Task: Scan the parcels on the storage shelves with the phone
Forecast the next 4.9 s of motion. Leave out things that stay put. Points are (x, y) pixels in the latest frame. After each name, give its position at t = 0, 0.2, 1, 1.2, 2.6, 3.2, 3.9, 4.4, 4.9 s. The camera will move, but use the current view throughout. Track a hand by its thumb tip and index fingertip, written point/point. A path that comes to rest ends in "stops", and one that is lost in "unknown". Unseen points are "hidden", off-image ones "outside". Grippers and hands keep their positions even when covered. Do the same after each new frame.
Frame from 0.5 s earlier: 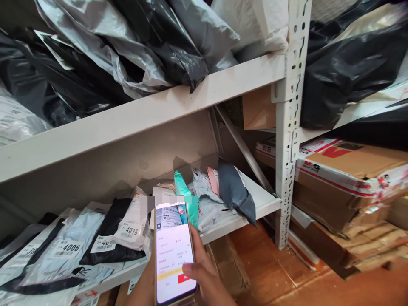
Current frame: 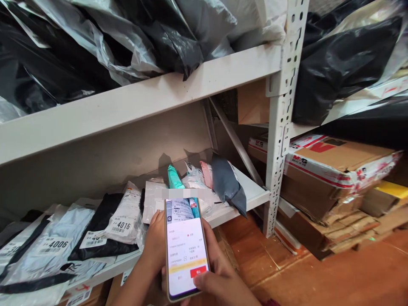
smartphone: (187, 247) (191, 245) (232, 230) (227, 232) (181, 225) (182, 223) (189, 232) (194, 236) (194, 240)
flat white parcel: hidden hidden (157, 201) (157, 201) (160, 189) stops
teal parcel: (175, 179) (175, 179) (175, 179) (175, 179) (164, 182) (161, 181) (162, 184) (163, 193) (163, 193)
right hand: (193, 286)/(192, 218) (194, 279)/(194, 216) (241, 253)/(243, 207) (237, 256)/(239, 206) (199, 207)/(181, 201) (200, 207)/(182, 200) (196, 234)/(186, 209) (195, 251)/(192, 212) (195, 258)/(194, 216)

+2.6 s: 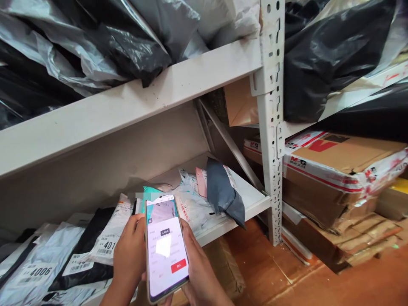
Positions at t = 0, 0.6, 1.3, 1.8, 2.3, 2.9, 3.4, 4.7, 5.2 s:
smartphone: (166, 247) (167, 245) (172, 257) (180, 260) (180, 265) (182, 267) (194, 266) hidden hidden
teal parcel: (150, 196) (148, 195) (149, 198) (149, 209) (148, 209) (152, 213) (157, 221) (159, 215) (155, 205)
left hand: (145, 228)/(148, 224) (148, 230)/(149, 222) (148, 228)/(151, 222) (153, 222)/(151, 224) (152, 225)/(151, 225) (153, 224)/(151, 226) (153, 225)/(150, 227) (175, 225)/(158, 204) (177, 219)/(173, 205)
right hand: (185, 224)/(169, 216) (186, 224)/(171, 215) (178, 260)/(172, 226) (178, 281)/(180, 229) (177, 291)/(182, 234) outside/(183, 236) outside/(199, 234) unknown

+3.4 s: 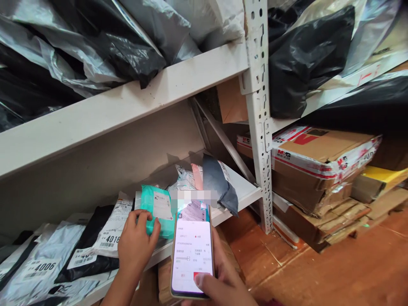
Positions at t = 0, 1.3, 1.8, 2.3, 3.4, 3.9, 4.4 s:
smartphone: (193, 248) hidden hidden (209, 249) hidden hidden (233, 248)
teal parcel: (157, 212) (165, 205) (166, 195) (161, 207) (147, 217) stops
white parcel with red print: (175, 200) (175, 200) (175, 200) (175, 200) (168, 201) (165, 193) (151, 201)
left hand: (153, 217)/(150, 220) (174, 216)/(158, 198) (176, 211)/(171, 198) (162, 209)/(154, 210) (196, 214)/(206, 203) (193, 204)/(198, 204) (177, 208)/(179, 203)

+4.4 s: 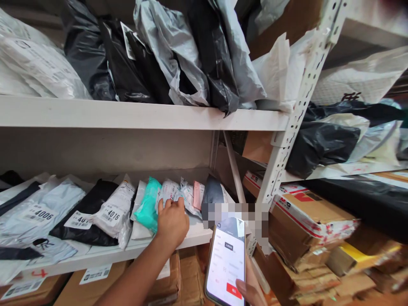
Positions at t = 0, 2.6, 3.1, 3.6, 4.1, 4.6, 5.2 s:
smartphone: (227, 263) (194, 215) (202, 214) (216, 224) (233, 232) (243, 241) (231, 249)
white parcel with red print: (168, 194) hidden (173, 201) (173, 201) (173, 201) (173, 201) (171, 198)
right hand: (238, 273)/(232, 235) (205, 197)/(188, 200) (208, 225)/(198, 202) (224, 230)/(213, 209) (244, 243)/(228, 214) (254, 258)/(239, 221) (247, 259)/(225, 230)

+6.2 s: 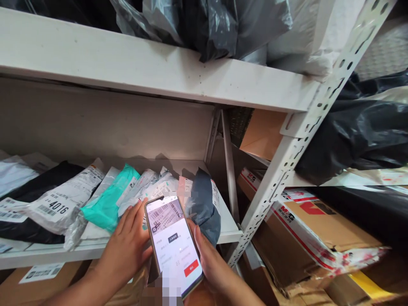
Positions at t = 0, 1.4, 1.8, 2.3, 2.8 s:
smartphone: (175, 247) (175, 253) (182, 262) (187, 266) (201, 267)
crumpled pale gray parcel: (163, 184) (162, 190) (163, 195) (163, 195) (164, 192)
left hand: (151, 239)/(155, 222) (154, 236)/(158, 220) (159, 239)/(160, 219) (159, 239)/(161, 219) (165, 234)/(173, 219)
right hand: (195, 223)/(173, 218) (180, 278)/(176, 228) (184, 303)/(185, 236) outside/(190, 237) (208, 301)/(205, 240)

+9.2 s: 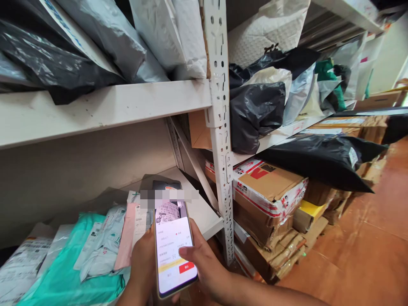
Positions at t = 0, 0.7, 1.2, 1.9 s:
smartphone: (175, 247) (179, 249) (189, 248) outside
dark blue-gray parcel: (163, 190) (161, 200) (160, 208) (167, 217)
right hand: (176, 255)/(174, 224) (185, 289)/(178, 232) (197, 281)/(188, 229) outside

